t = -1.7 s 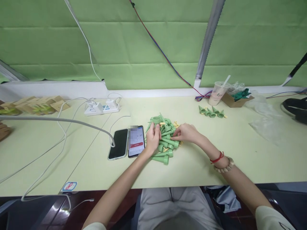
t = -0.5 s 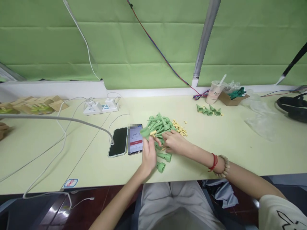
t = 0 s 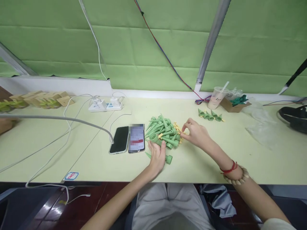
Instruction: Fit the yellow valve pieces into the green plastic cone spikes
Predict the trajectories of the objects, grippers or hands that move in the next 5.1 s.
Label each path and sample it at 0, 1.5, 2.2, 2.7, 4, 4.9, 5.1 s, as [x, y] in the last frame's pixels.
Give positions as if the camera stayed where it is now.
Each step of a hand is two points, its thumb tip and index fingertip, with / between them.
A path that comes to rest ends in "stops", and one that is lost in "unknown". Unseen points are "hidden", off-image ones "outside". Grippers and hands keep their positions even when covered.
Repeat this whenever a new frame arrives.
green plastic cone spike: [154, 142] [151, 115] [154, 116] [157, 118] [165, 124] [167, 126] [170, 128]
yellow valve piece: [160, 136] [156, 119] [159, 119] [162, 121] [172, 127] [172, 130] [173, 134]
green plastic cone spike: [157, 166] [157, 166] [160, 148] [160, 149] hidden hidden hidden
left hand: [163, 142]/[157, 136] [151, 118]/[153, 126] [154, 118]/[155, 126] [158, 121]/[158, 127] [168, 127]/[166, 132] [167, 128]/[165, 136] [169, 130]/[168, 137]
right hand: [182, 132]/[184, 132] [156, 153]/[160, 153] [155, 151]/[156, 146] [197, 145]/[197, 147] [175, 129]/[173, 126] [173, 130]/[172, 132] [174, 134]/[171, 138]

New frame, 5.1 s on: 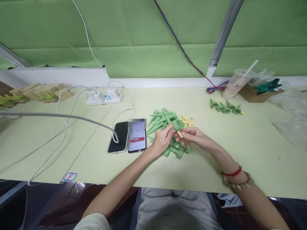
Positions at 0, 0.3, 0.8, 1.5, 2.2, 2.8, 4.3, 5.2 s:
green plastic cone spike: [176, 126] [181, 130] [177, 123] [179, 123] [183, 129] [182, 128] [180, 121] [183, 123]
yellow valve piece: [180, 134] [179, 133] [179, 130] [182, 130] hidden hidden [181, 128] [183, 128]
left hand: [174, 129]/[173, 137] [177, 131]/[181, 131] [173, 126]/[179, 124] [177, 128]/[179, 126] [174, 130]/[181, 125] [177, 132]/[181, 124] [175, 128]/[181, 122] [175, 128]/[182, 121]
right hand: [181, 135]/[177, 139] [180, 138]/[179, 137] [181, 130]/[178, 133] [181, 131]/[185, 136] [179, 135]/[179, 135] [180, 130]/[186, 131] [182, 129]/[178, 133] [182, 131]/[177, 130]

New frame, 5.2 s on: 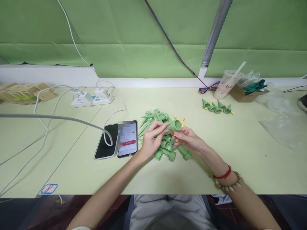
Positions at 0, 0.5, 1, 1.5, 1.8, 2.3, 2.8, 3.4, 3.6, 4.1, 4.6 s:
right hand: [173, 134]/[169, 133] [173, 130]/[177, 133] [174, 135]/[170, 136] [172, 133]/[181, 136] [176, 130]/[166, 135] [174, 135]/[175, 135] [174, 133]/[171, 134] [172, 132]/[174, 132] [174, 129]/[170, 132] [173, 132]/[178, 136] [174, 129]/[169, 133]

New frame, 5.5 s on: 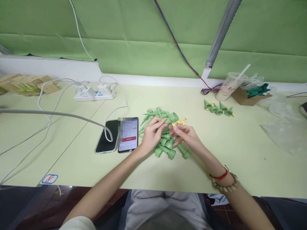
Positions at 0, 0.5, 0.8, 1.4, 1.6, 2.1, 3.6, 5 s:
right hand: [173, 129]/[169, 130] [171, 130]/[171, 134] [174, 129]/[176, 138] [175, 127]/[168, 130] [174, 130]/[173, 132] [173, 127]/[169, 130] [172, 130]/[179, 132] [174, 129]/[175, 129]

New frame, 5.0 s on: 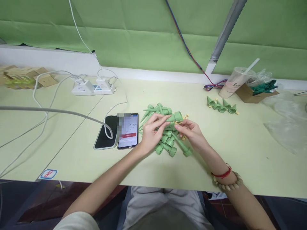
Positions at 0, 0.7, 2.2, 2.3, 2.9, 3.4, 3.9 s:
green plastic cone spike: [176, 118] [158, 107] [234, 110] [245, 105] [226, 105] stops
green plastic cone spike: hidden hidden hidden hidden [173, 119] [172, 124] [171, 125]
yellow valve piece: hidden hidden hidden hidden [184, 119] [181, 125] [178, 130]
left hand: [167, 122]/[172, 116] [157, 111]/[158, 105] [168, 129]/[171, 130] [170, 130]/[175, 130] [175, 126]/[175, 125] [175, 131]/[174, 127] [173, 131]/[173, 135]
right hand: [176, 126]/[177, 126] [182, 121]/[184, 118] [233, 113]/[237, 110] [240, 108]/[244, 105] [182, 123]/[181, 118] [182, 125]/[180, 128] [179, 132]/[179, 134]

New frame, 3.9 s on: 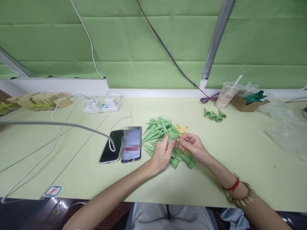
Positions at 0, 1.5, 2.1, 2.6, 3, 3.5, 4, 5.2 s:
green plastic cone spike: [172, 135] [170, 132] [170, 131] [170, 131] [168, 128] [172, 131] [176, 134] [180, 137]
yellow valve piece: [178, 139] [177, 135] [177, 135] [177, 134] [175, 132] [177, 137] [179, 140] hidden
left hand: [174, 140]/[175, 145] [173, 136]/[171, 144] [173, 135]/[171, 143] [173, 135]/[171, 143] [172, 133]/[170, 141] [171, 134]/[171, 145] [174, 137]/[173, 144] [176, 140]/[180, 137]
right hand: [179, 141]/[180, 143] [178, 138]/[177, 133] [179, 137]/[177, 133] [179, 137]/[177, 131] [184, 130]/[181, 128] [180, 136]/[177, 136] [178, 142]/[181, 145] [179, 145]/[182, 146]

